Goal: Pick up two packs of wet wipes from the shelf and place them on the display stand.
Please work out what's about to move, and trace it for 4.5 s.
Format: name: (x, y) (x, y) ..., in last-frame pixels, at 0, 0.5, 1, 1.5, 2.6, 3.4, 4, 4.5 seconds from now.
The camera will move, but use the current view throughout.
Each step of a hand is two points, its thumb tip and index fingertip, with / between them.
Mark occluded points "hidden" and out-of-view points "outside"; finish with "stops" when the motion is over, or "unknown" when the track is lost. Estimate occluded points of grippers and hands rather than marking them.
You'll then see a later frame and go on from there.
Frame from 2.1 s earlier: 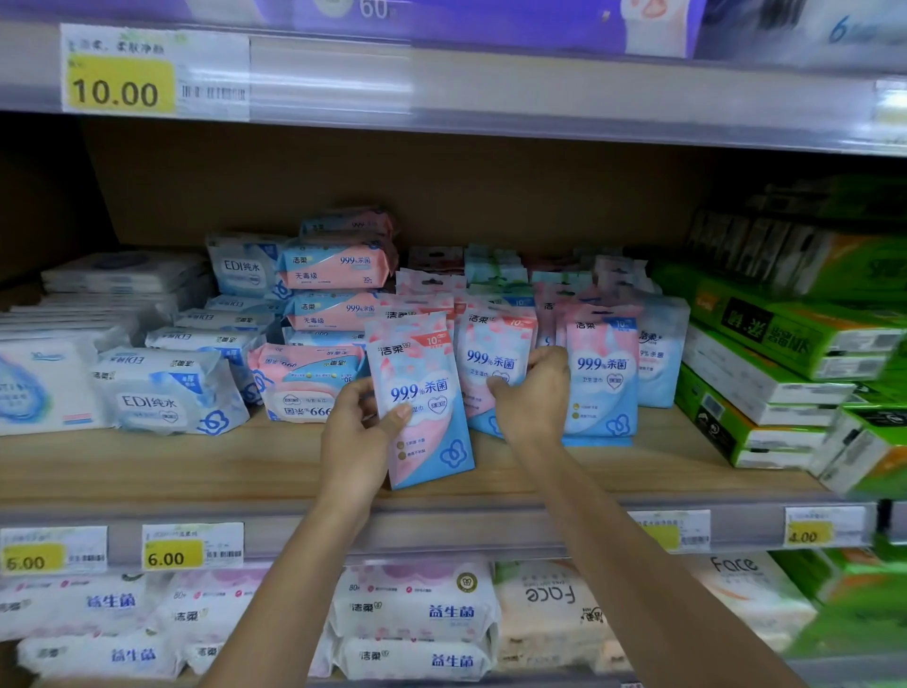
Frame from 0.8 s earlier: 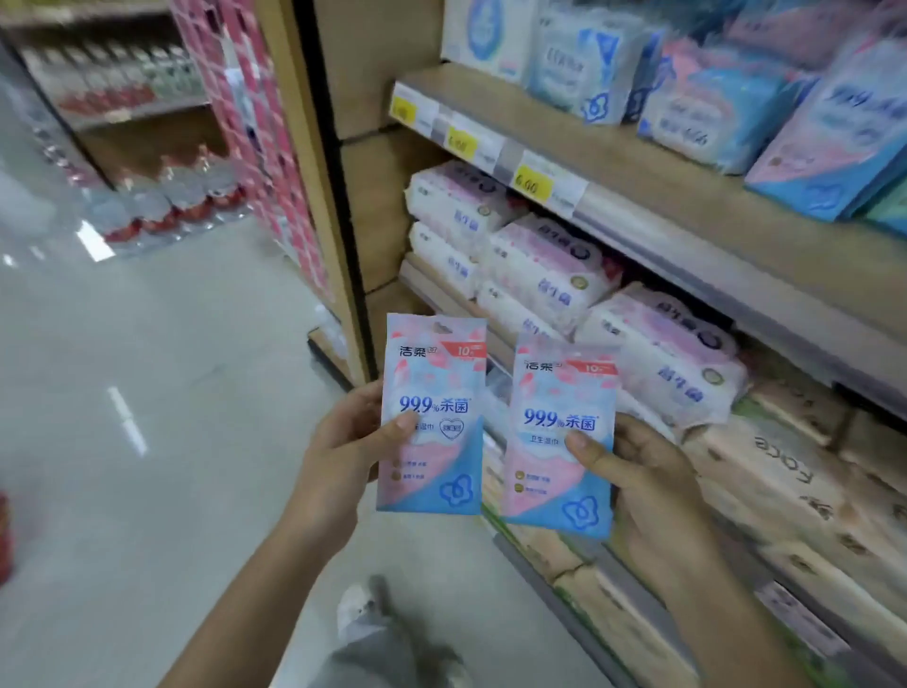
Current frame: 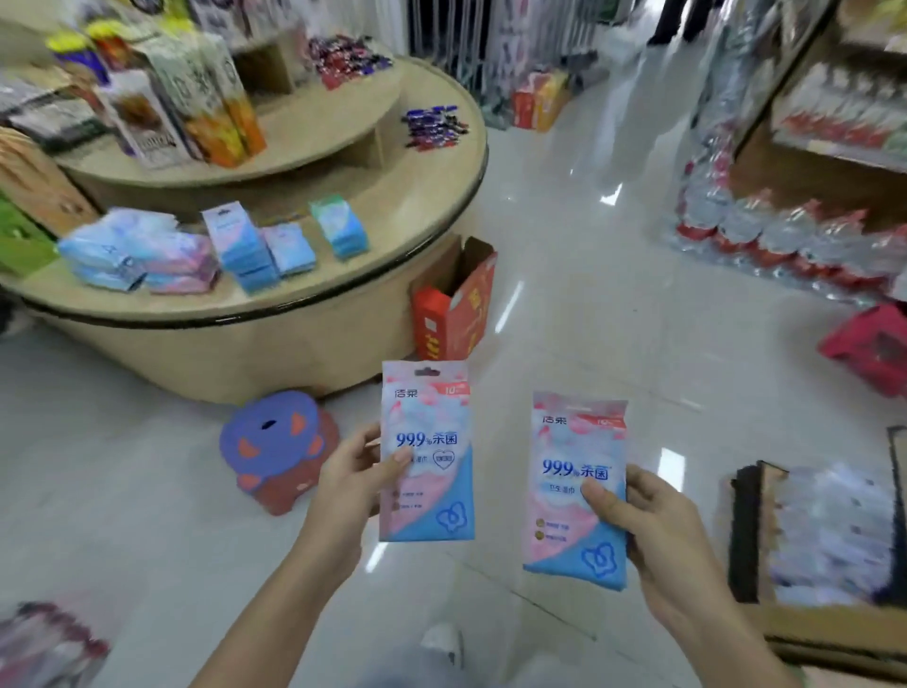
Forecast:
pink and blue 99.9% wet wipes pack: (427, 451) (351, 276) (244, 225) (216, 219) hidden hidden hidden hidden
pink and blue 99.9% wet wipes pack: (577, 491) (448, 279) (296, 192) (240, 195) (222, 217) stops
left hand: (408, 446)/(404, 424) (340, 275)/(336, 267) (227, 222)/(225, 219) (214, 220)/(206, 221) (202, 221)/(200, 220) (197, 220)/(196, 216) (324, 206)/(317, 214) (323, 227)/(329, 226)
right hand: (579, 487)/(579, 467) (450, 269)/(452, 267) (293, 184)/(292, 182) (239, 186)/(245, 191) (216, 210)/(228, 213) (224, 210)/(240, 210) (336, 204)/(348, 205) (340, 223)/(352, 226)

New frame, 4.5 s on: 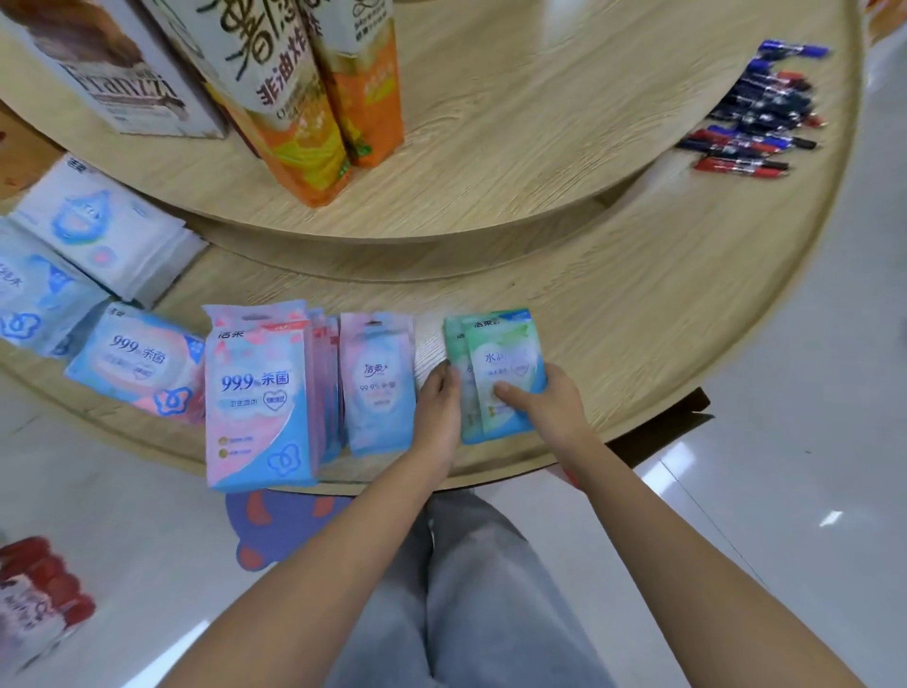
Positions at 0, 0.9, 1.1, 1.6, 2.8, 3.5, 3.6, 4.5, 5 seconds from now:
green and blue wet wipes pack: (506, 370) (571, 384) (641, 432) outside hidden hidden hidden hidden hidden
green and blue wet wipes pack: (462, 377) (489, 398) (510, 401) outside hidden hidden hidden hidden hidden
left hand: (458, 371)/(470, 370) (488, 392)/(464, 380) (506, 410)/(494, 384) outside unknown
right hand: (493, 388)/(513, 378) (570, 402)/(579, 388) (630, 456)/(644, 435) outside unknown

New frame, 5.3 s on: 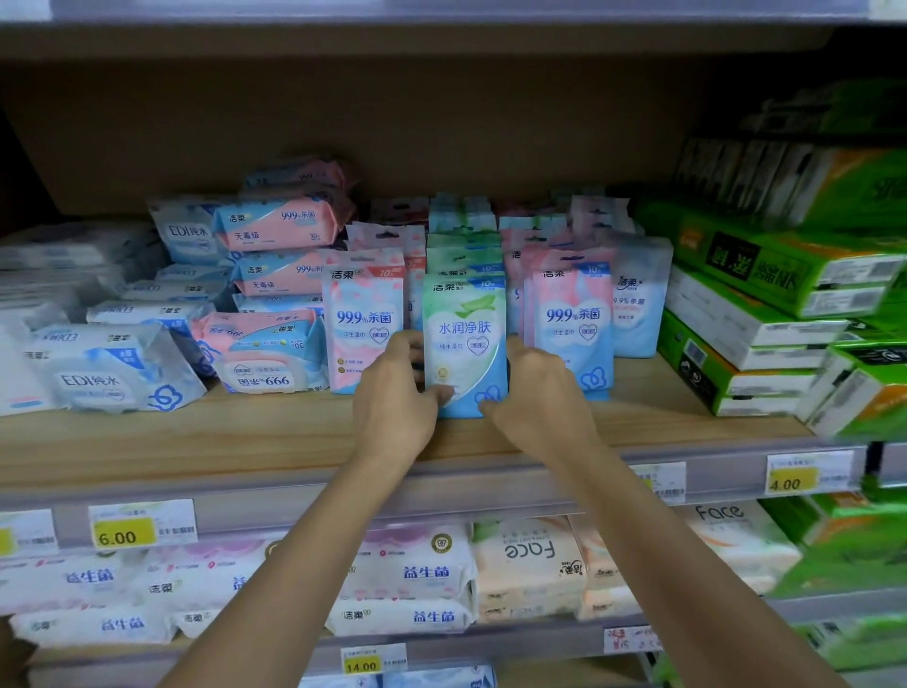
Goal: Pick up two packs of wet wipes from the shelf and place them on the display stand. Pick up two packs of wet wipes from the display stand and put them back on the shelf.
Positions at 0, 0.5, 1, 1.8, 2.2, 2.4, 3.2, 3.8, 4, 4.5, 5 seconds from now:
green and blue wet wipes pack: (466, 342) (469, 323) stops
left hand: (449, 385)/(426, 342) (448, 348)/(420, 310) (358, 603)/(360, 578) unknown
right hand: (485, 385)/(507, 356) (496, 355)/(522, 348) (425, 571)/(416, 558) outside unknown

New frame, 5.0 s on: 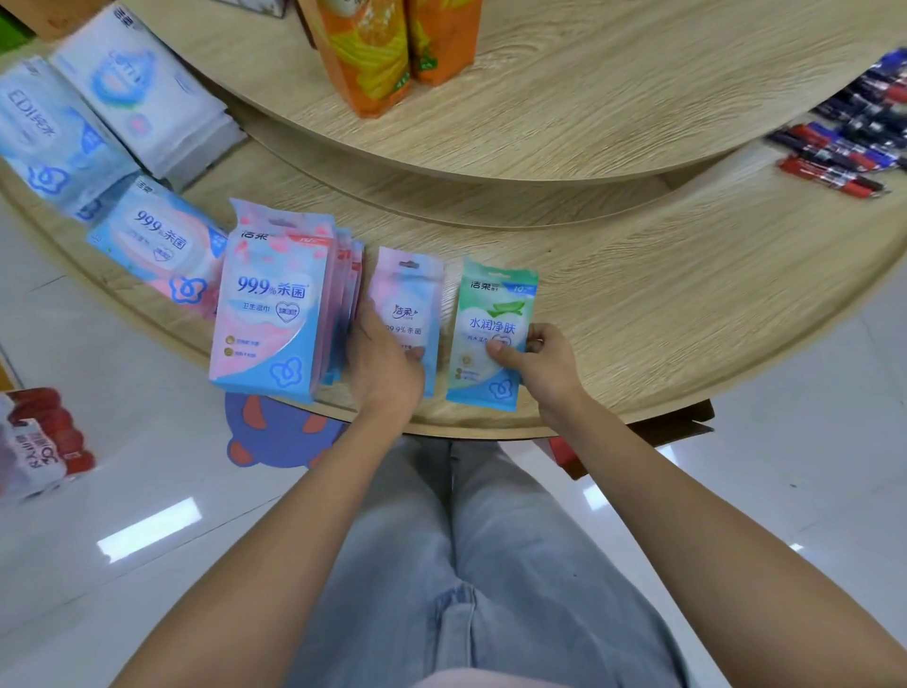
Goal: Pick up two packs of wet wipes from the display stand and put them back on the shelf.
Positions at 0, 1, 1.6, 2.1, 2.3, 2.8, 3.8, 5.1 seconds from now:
green and blue wet wipes pack: (492, 335) (584, 372) outside outside outside hidden hidden hidden
pale pastel pink-blue wet wipes pack: (405, 318) (472, 348) outside outside outside hidden hidden hidden
left hand: (414, 352)/(370, 309) (477, 357)/(462, 342) outside outside outside unknown
right hand: (489, 345)/(515, 336) (586, 385)/(590, 377) outside outside outside unknown

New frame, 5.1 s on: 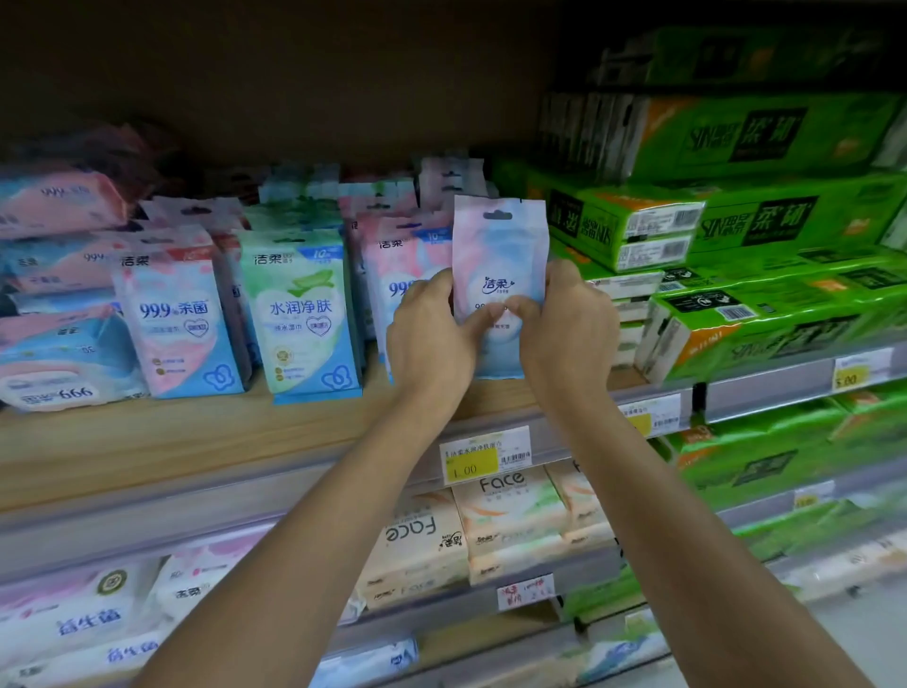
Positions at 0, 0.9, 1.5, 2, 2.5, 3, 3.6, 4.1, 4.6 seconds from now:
pale pastel pink-blue wet wipes pack: (499, 288) (496, 266) stops
left hand: (499, 295)/(461, 292) (459, 307)/(444, 233) (474, 283)/(487, 271) (308, 661)/(327, 633) outside unknown
right hand: (523, 288)/(552, 278) (510, 342)/(512, 296) (511, 321)/(501, 296) (370, 591)/(358, 590) outside unknown

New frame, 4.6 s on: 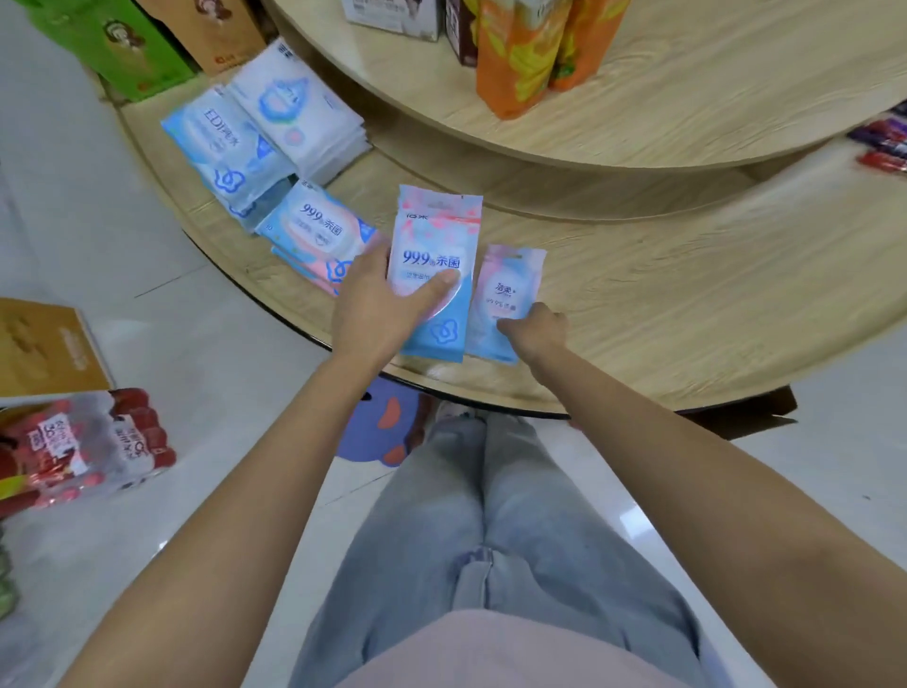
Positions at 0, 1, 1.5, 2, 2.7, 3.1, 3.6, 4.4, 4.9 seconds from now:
pink and blue 99.9% wet wipes pack: (431, 272) (440, 269) (600, 278) outside outside hidden hidden hidden hidden
pale pastel pink-blue wet wipes pack: (505, 302) (549, 282) (748, 352) outside hidden hidden hidden hidden hidden
left hand: (452, 273)/(421, 262) (447, 255)/(416, 231) (614, 285)/(610, 249) outside outside unknown
right hand: (499, 321)/(526, 317) (544, 299)/(565, 288) (734, 388)/(759, 363) outside unknown

